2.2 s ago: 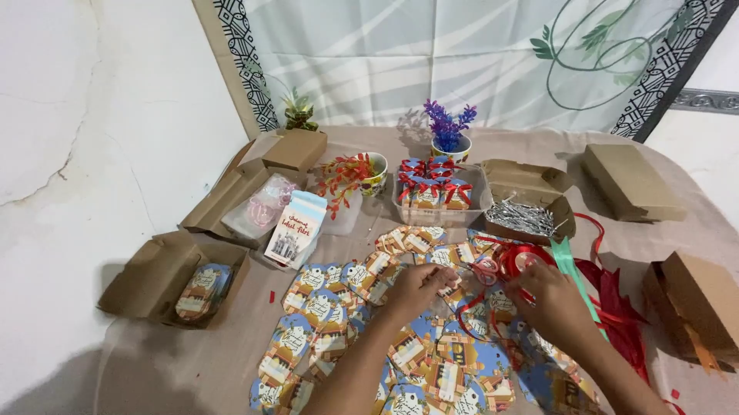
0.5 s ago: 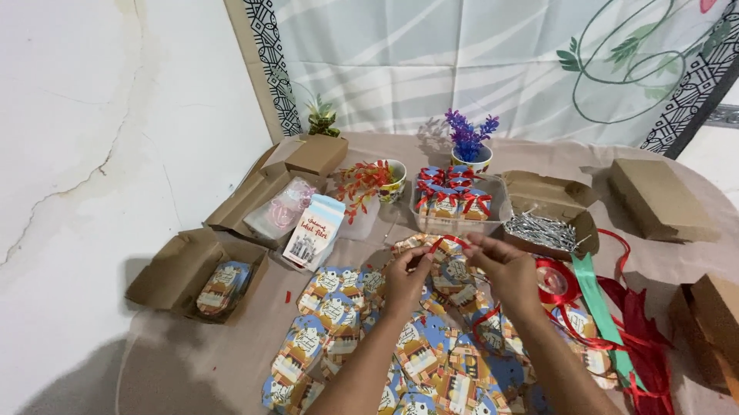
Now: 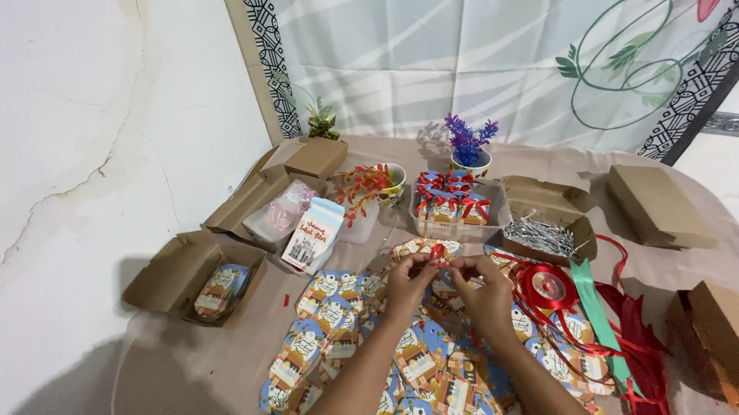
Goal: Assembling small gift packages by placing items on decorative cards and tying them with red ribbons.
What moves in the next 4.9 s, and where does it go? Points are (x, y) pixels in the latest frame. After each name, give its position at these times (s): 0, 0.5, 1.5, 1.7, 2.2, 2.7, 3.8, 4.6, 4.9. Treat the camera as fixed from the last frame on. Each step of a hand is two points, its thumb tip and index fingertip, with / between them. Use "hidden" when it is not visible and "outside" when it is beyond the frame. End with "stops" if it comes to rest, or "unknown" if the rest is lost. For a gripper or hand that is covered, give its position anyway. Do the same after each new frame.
short red ribbon piece: (438, 255) (441, 258) (441, 265) (444, 265) (451, 257) (455, 261) (444, 257) (455, 277) (450, 273)
left hand: (437, 267)/(435, 261) (447, 268)/(447, 270) (442, 262)/(443, 264) (443, 262)/(444, 261) (447, 269)/(446, 266) (447, 269)/(447, 269) (443, 265)/(443, 272) (452, 278)/(448, 277) (447, 275)/(446, 277)

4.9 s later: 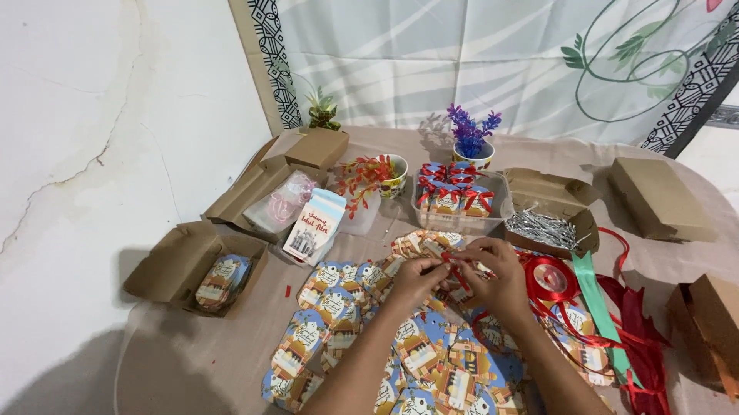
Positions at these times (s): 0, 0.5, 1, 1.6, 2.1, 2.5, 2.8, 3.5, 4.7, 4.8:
right hand: (461, 262)/(458, 254) (460, 265)/(456, 263) (460, 264)/(453, 265) (463, 265)/(452, 262) (454, 269)/(460, 256) (453, 268)/(458, 268) (454, 266)/(457, 265) (449, 265)/(453, 264) (454, 269)/(455, 271) (453, 268)/(454, 271)

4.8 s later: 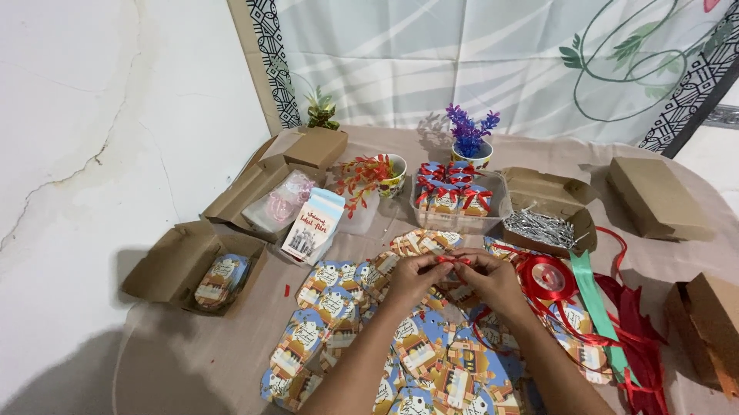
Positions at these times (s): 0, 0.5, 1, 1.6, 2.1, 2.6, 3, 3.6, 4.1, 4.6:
short red ribbon piece: (451, 262) (455, 263) (453, 265) (451, 266) (451, 266) (451, 266) (451, 266) (452, 265) (449, 256) (440, 251)
silver twist tie: hidden hidden hidden hidden hidden hidden (541, 218) (555, 207) (468, 229) (446, 259)
left hand: (453, 266)/(452, 261) (453, 267)/(451, 271) (450, 264)/(449, 268) (448, 265)/(446, 273) (449, 269)/(445, 276) (449, 268)/(446, 276) (450, 270)/(446, 278) (448, 266)/(447, 274) (443, 258)/(443, 262) (437, 248)/(436, 255)
right hand: (452, 267)/(453, 271) (453, 262)/(453, 268) (473, 251)/(461, 252) (564, 209)/(561, 210) (540, 231)/(542, 231) (535, 230)/(543, 226) (540, 225)/(545, 221) (558, 204)/(559, 206) (475, 239)/(477, 226) (446, 259)/(445, 262)

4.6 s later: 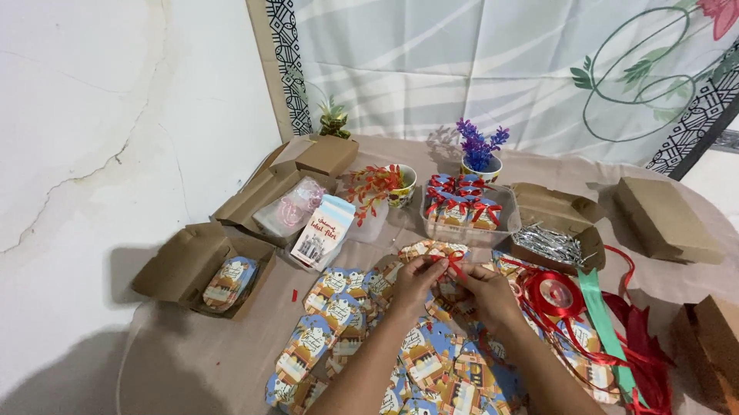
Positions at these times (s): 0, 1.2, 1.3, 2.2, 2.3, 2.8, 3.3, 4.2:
right hand: (455, 271)/(453, 274) (446, 276)/(447, 284) (445, 283)/(443, 284) (479, 263)/(464, 258) (465, 262)/(457, 261) (469, 270)/(463, 256) (458, 276)/(454, 273) (456, 275)/(456, 262)

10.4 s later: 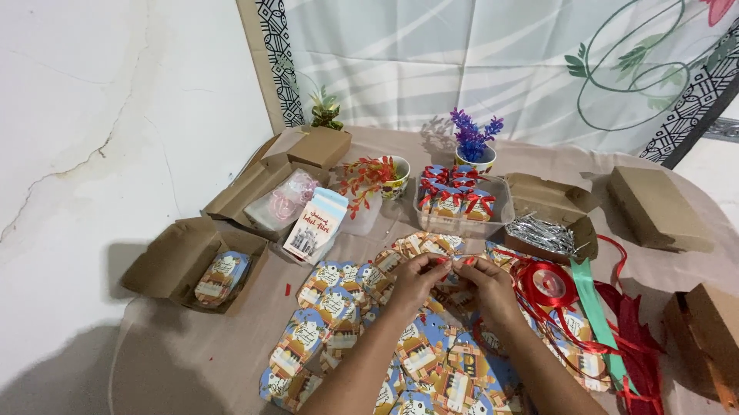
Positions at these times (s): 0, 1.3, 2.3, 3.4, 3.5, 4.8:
right hand: (453, 265)/(455, 274) (454, 265)/(453, 257) (459, 264)/(456, 263) (454, 268)/(455, 263) (452, 268)/(453, 263) (459, 266)/(459, 278)

